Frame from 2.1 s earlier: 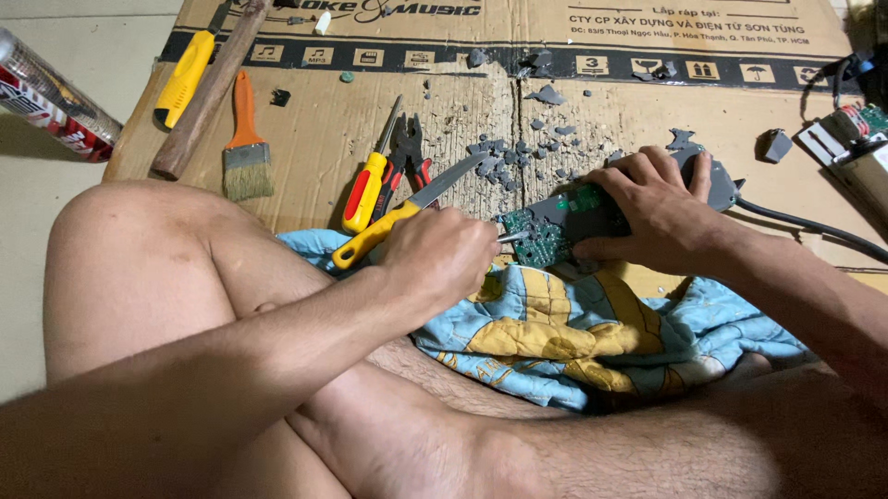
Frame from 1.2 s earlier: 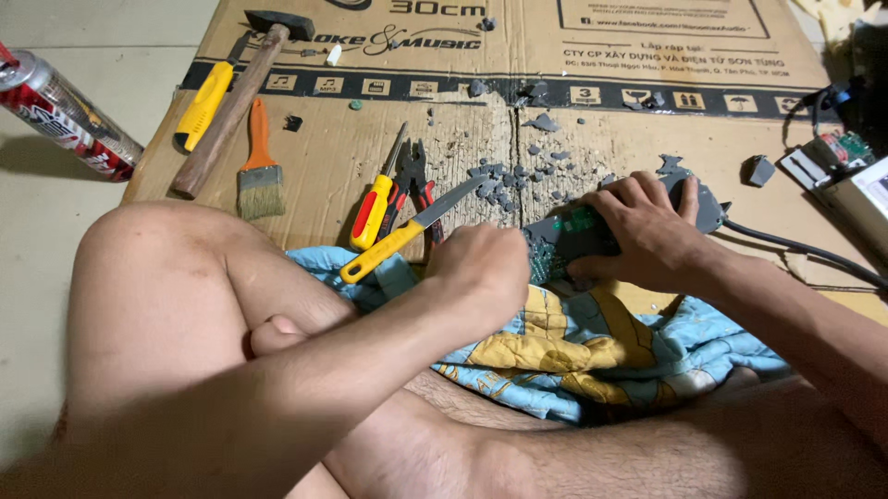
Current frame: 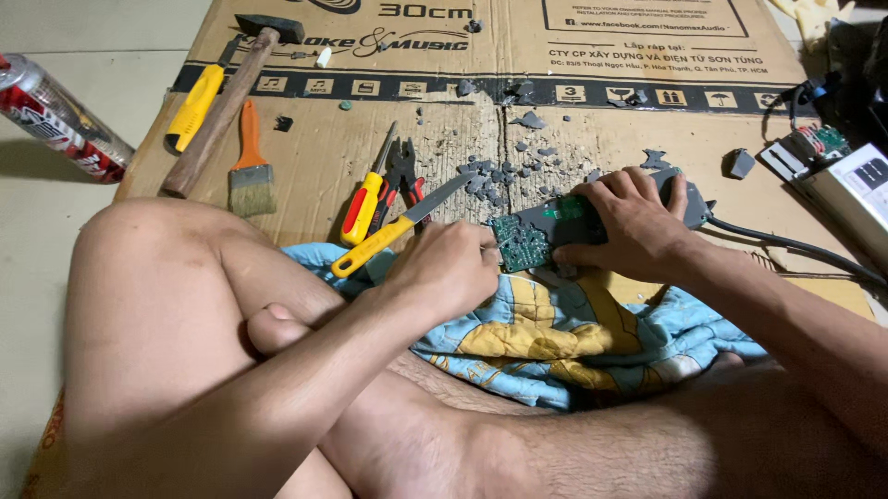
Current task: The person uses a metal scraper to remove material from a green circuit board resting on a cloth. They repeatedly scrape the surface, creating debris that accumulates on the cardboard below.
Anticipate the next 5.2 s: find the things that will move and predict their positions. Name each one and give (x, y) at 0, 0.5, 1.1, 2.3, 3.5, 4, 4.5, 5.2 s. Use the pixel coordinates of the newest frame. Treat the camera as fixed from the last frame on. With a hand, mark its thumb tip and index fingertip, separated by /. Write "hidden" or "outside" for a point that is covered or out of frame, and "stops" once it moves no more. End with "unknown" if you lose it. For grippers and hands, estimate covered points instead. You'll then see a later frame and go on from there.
green circuit board in gray coating: (597, 220) (597, 220) (596, 218) (598, 218) (599, 222) (657, 146) (576, 252) (570, 250)
amber-handled screwdriver: (488, 248) hidden hidden hidden (496, 248) (487, 223) (496, 232) hidden
left hand: (491, 256)/(495, 260) (482, 249)/(488, 251) (489, 282)/(494, 276) (490, 281)/(501, 251) (496, 273)/(502, 271) (500, 240)/(503, 215) (484, 253)/(489, 232) (485, 271)/(493, 238)
right hand: (553, 256)/(575, 194) (551, 259)/(573, 196) (551, 254)/(575, 190) (548, 256)/(574, 191) (612, 266)/(584, 185) (648, 216)/(692, 149) (530, 288)/(575, 233) (522, 286)/(573, 227)

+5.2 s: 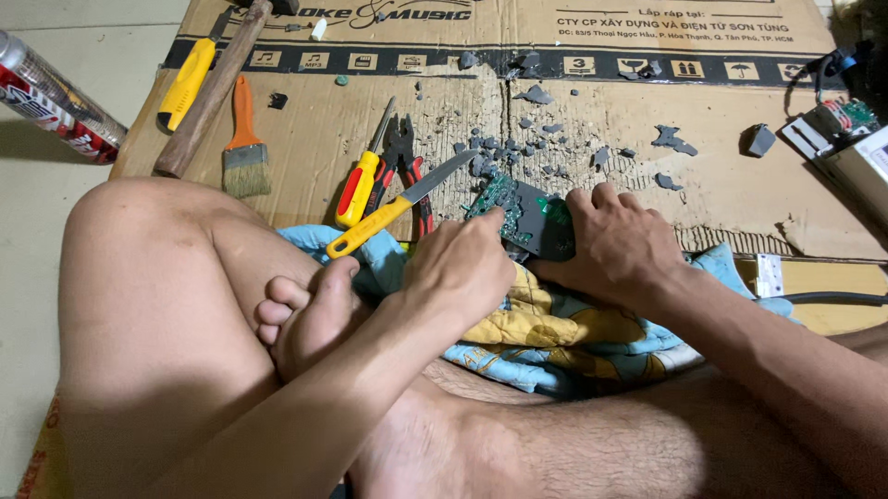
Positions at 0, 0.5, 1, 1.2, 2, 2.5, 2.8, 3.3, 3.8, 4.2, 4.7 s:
green circuit board in gray coating: (572, 231) (575, 229) (579, 225) (592, 205) (585, 214) (617, 205) stops
amber-handled screwdriver: hidden hidden hidden (427, 147) (417, 111) (410, 89) stops
yellow-handled knife: (402, 202) (402, 202) (402, 202) (402, 202) (402, 202) (421, 199) (439, 180) (405, 223) (403, 229) stops
left hand: (480, 254)/(490, 220) (488, 236)/(499, 211) (499, 241)/(508, 216) (432, 176)/(437, 167) (389, 165)/(387, 123) (422, 207)/(418, 170) (422, 194)/(444, 174) (480, 204)/(458, 232) (475, 216)/(465, 222) (487, 221)/(470, 220) (493, 237)/(473, 234)
right hand: (521, 269)/(576, 207) (523, 264)/(573, 210) (548, 263)/(577, 211) (557, 255)/(586, 178) (527, 261)/(571, 178) (593, 248)/(581, 165) (560, 263)/(586, 175) (543, 243)/(581, 182) (539, 247)/(580, 182) stops

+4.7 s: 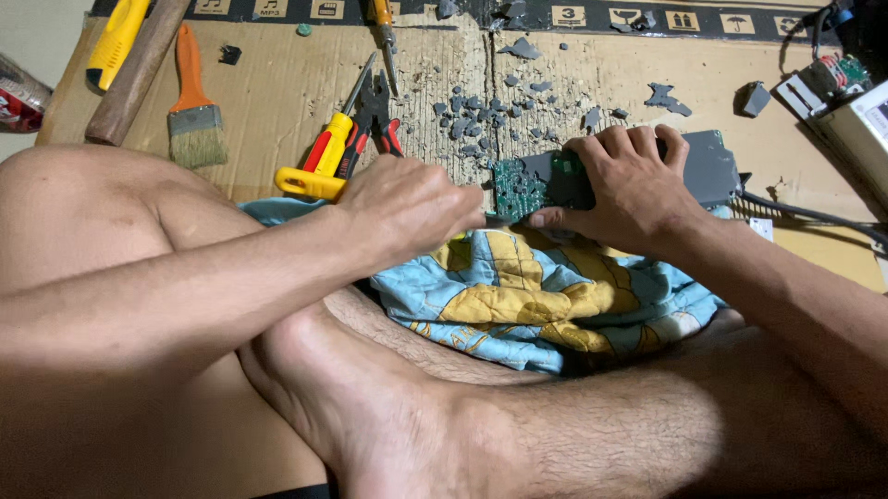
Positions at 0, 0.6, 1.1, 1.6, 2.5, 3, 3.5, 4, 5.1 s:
yellow-handled knife: (388, 198) (384, 188) (378, 200) (412, 186) (383, 159) (393, 159) (403, 162) (388, 179) (398, 159)
left hand: (481, 204)/(459, 202) (466, 190)/(461, 187) (484, 204)/(476, 200) (512, 193)/(509, 195) (494, 185)/(479, 184) (502, 198)/(489, 190) (497, 195)/(485, 192) (482, 183)/(468, 186) (479, 175)/(465, 175)

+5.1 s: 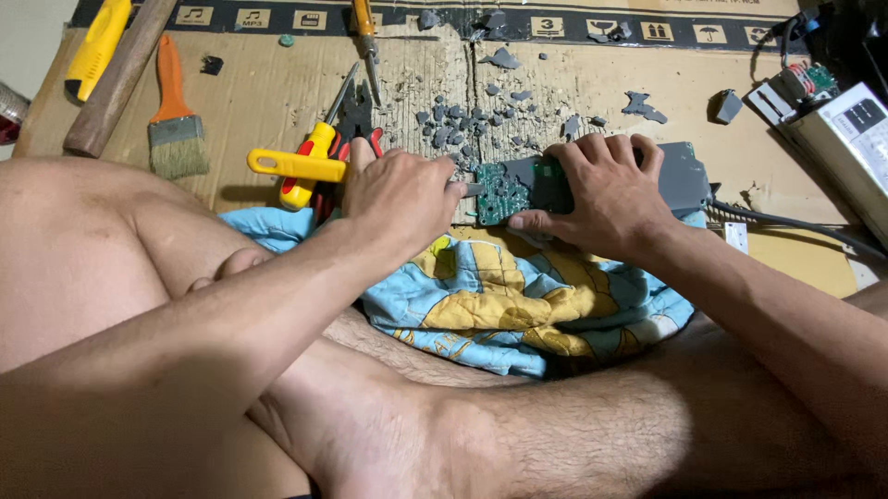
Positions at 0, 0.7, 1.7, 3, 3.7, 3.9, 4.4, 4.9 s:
yellow-handled knife: (364, 175) (363, 188) (364, 162) (353, 133) (359, 155) (358, 155) (360, 191) (363, 198)
left hand: (457, 184)/(444, 184) (455, 193)/(443, 191) (457, 186)/(447, 183) (449, 168)/(432, 168) (453, 162)/(438, 161) (455, 166)/(436, 167) (450, 169)/(433, 181) (450, 167)/(432, 174)

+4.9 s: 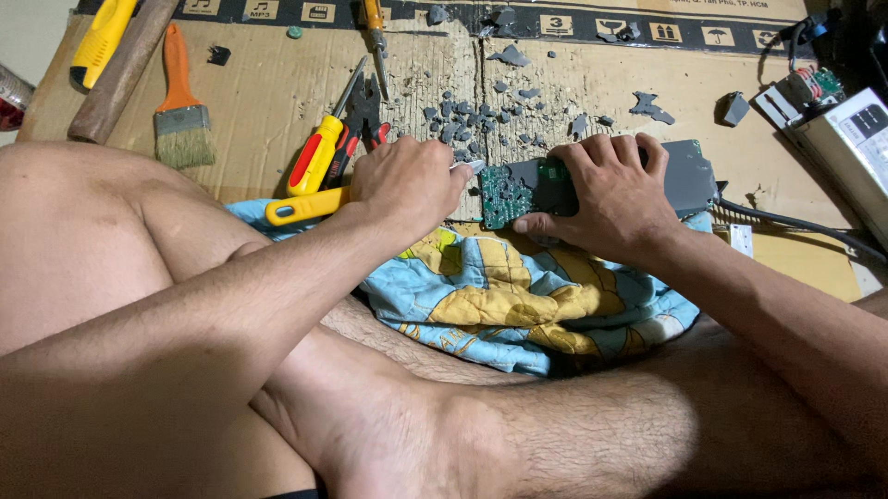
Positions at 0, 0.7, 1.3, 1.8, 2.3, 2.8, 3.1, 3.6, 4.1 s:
yellow-handled knife: (372, 193) (375, 190) (377, 197) (373, 193) (372, 172) (385, 117) (379, 118) (371, 156) (391, 134)
left hand: (460, 163)/(441, 170) (463, 166)/(448, 183) (470, 189)/(451, 197) (463, 177)/(442, 184) (467, 168)/(449, 169) (478, 183)/(442, 166) (470, 185)/(437, 165) (474, 175)/(460, 176) (474, 174)/(454, 168)
right hand: (513, 225)/(555, 157) (515, 226)/(557, 157) (513, 227)/(556, 156) (515, 227)/(556, 157) (516, 231)/(555, 158) (524, 248)/(543, 161) (523, 247)/(544, 160) (518, 240)/(550, 160) (518, 240)/(548, 161)

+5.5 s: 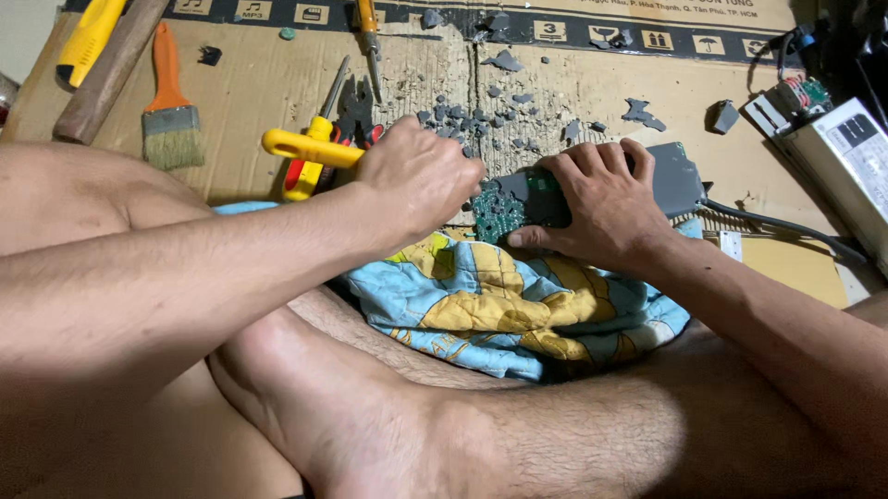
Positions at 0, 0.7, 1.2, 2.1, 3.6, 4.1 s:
yellow-handled knife: (372, 162) (361, 161) (356, 172) (362, 174) (369, 186) (366, 186)
left hand: (467, 174)/(448, 185) (464, 182)/(435, 181) (457, 188)/(434, 182) (462, 175)/(445, 170) (449, 182)/(446, 185) (454, 185)/(443, 188)

